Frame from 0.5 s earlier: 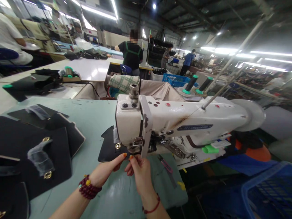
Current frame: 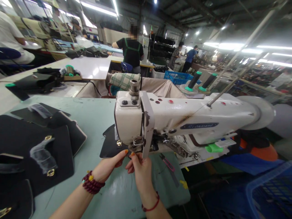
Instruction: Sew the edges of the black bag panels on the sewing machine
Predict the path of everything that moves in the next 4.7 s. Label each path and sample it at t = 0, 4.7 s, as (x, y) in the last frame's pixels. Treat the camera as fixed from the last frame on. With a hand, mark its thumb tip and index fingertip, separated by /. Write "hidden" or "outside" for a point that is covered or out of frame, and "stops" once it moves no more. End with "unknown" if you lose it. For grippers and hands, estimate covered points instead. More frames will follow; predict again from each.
black bag panel with wrapped handle: (112, 142) (109, 168)
left hand: (127, 151)/(120, 164) (130, 146)/(136, 143)
right hand: (133, 152)/(128, 161) (132, 153)/(134, 165)

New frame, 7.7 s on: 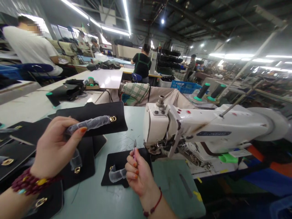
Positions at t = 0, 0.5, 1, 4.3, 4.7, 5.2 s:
black bag panel with wrapped handle: (92, 120) (143, 99) hidden hidden hidden hidden
black bag panel with wrapped handle: (121, 168) (121, 168) hidden (119, 163) (119, 163) (121, 159)
pink thread snips: (135, 152) (161, 166) (178, 175) stops
left hand: (84, 129)/(81, 127) (138, 104)/(136, 96) unknown

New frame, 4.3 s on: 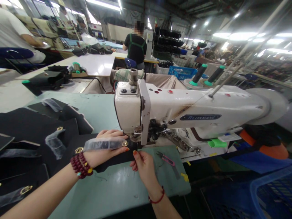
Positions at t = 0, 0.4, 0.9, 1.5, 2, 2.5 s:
black bag panel with wrapped handle: (104, 151) (105, 151) (106, 147) (108, 145) (108, 152) (102, 153)
left hand: (127, 148)/(127, 139) (130, 147)/(126, 144) (129, 141)/(123, 141) (120, 159)/(122, 146) (130, 150)/(133, 160) (128, 156)/(129, 151)
right hand: (135, 150)/(132, 162) (135, 150)/(133, 162) (136, 145)/(133, 158) (135, 143)/(132, 155) (135, 143)/(135, 158) (136, 145)/(135, 157)

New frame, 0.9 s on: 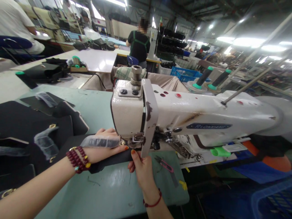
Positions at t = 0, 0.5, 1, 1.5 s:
black bag panel with wrapped handle: (101, 150) (104, 148) (102, 155) (96, 156)
left hand: (127, 145)/(120, 144) (115, 164)/(118, 150) (127, 155)/(129, 165) (124, 160)/(126, 155)

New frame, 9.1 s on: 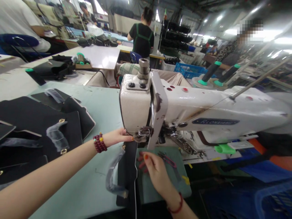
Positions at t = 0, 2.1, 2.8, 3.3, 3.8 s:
black bag panel with wrapped handle: (127, 170) (126, 176) (125, 174) (126, 173) (127, 173)
left hand: (134, 139)/(140, 136) (134, 151)/(137, 149) (129, 166)/(132, 150) (123, 163)/(129, 152) (129, 169)/(131, 151)
right hand: (147, 155)/(141, 157) (136, 165)/(136, 176) (138, 165)/(139, 179) (139, 164)/(142, 179) (139, 162)/(144, 177)

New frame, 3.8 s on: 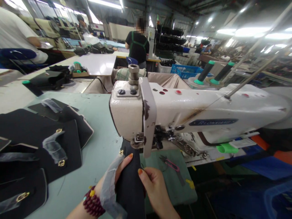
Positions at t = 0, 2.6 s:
black bag panel with wrapped handle: (128, 181) (126, 167)
right hand: (139, 169)/(146, 185) (138, 148)/(137, 160)

